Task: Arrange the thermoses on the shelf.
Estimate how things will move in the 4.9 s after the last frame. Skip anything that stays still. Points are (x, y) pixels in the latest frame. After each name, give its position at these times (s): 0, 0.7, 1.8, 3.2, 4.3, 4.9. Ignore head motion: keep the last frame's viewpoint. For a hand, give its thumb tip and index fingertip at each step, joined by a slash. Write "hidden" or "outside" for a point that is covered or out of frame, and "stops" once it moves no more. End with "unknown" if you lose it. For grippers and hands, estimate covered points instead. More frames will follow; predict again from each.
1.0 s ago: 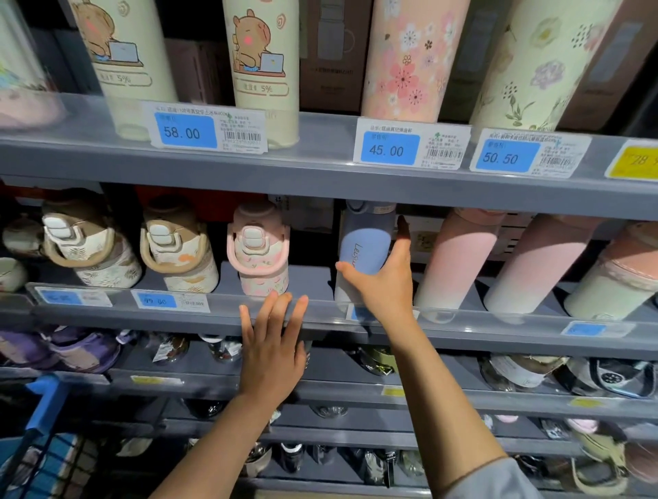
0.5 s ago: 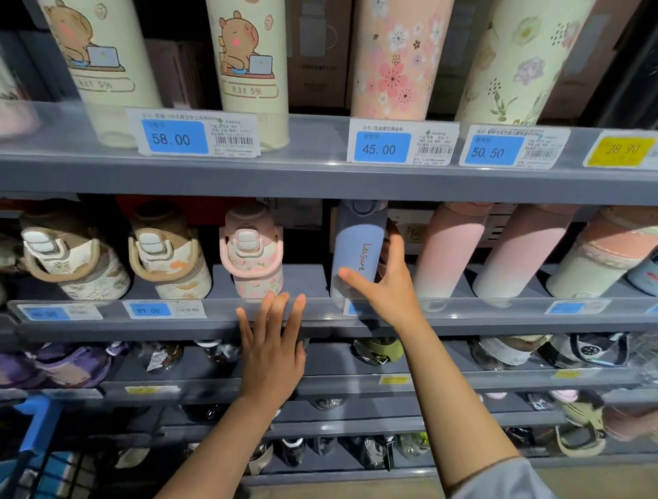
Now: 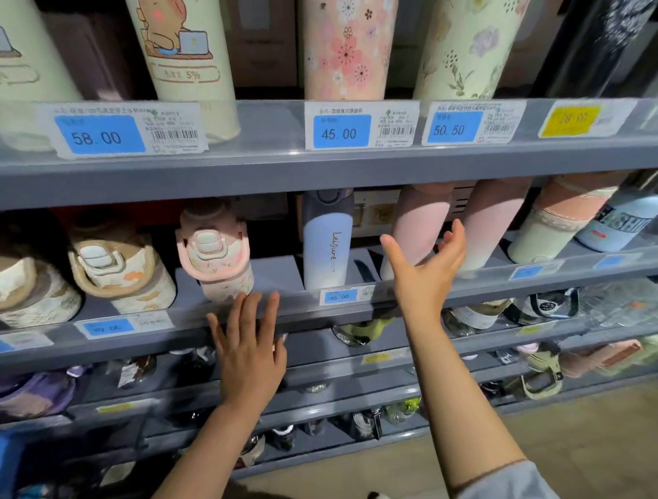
left hand: (277, 334)/(269, 292) (372, 319)/(363, 281) (369, 316)/(362, 286) (455, 302)/(450, 267) (456, 298)/(451, 268) (450, 300)/(451, 268)
right hand: (385, 237)/(451, 221) (406, 248)/(413, 227) (391, 240)/(426, 224) (488, 243)/(492, 219) (463, 238)/(492, 221) (504, 244)/(548, 209)

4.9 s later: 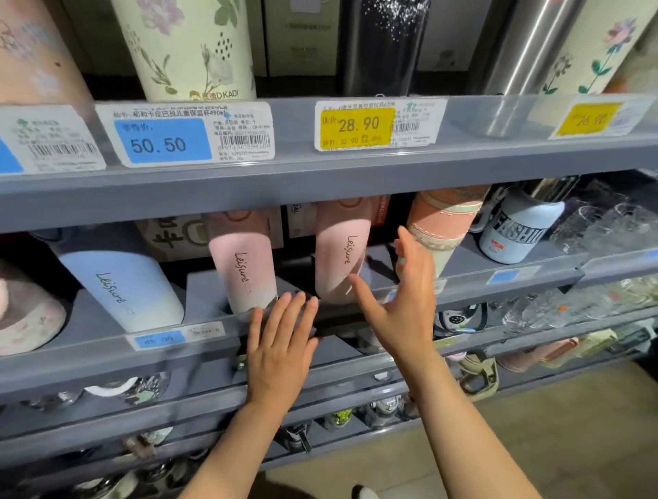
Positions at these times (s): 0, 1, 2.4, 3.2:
left hand: (314, 330)/(308, 295) (417, 307)/(398, 280) (435, 309)/(417, 276) (445, 304)/(411, 277)
right hand: (352, 271)/(404, 228) (440, 258)/(447, 214) (461, 254)/(471, 197) (498, 228)/(546, 205)

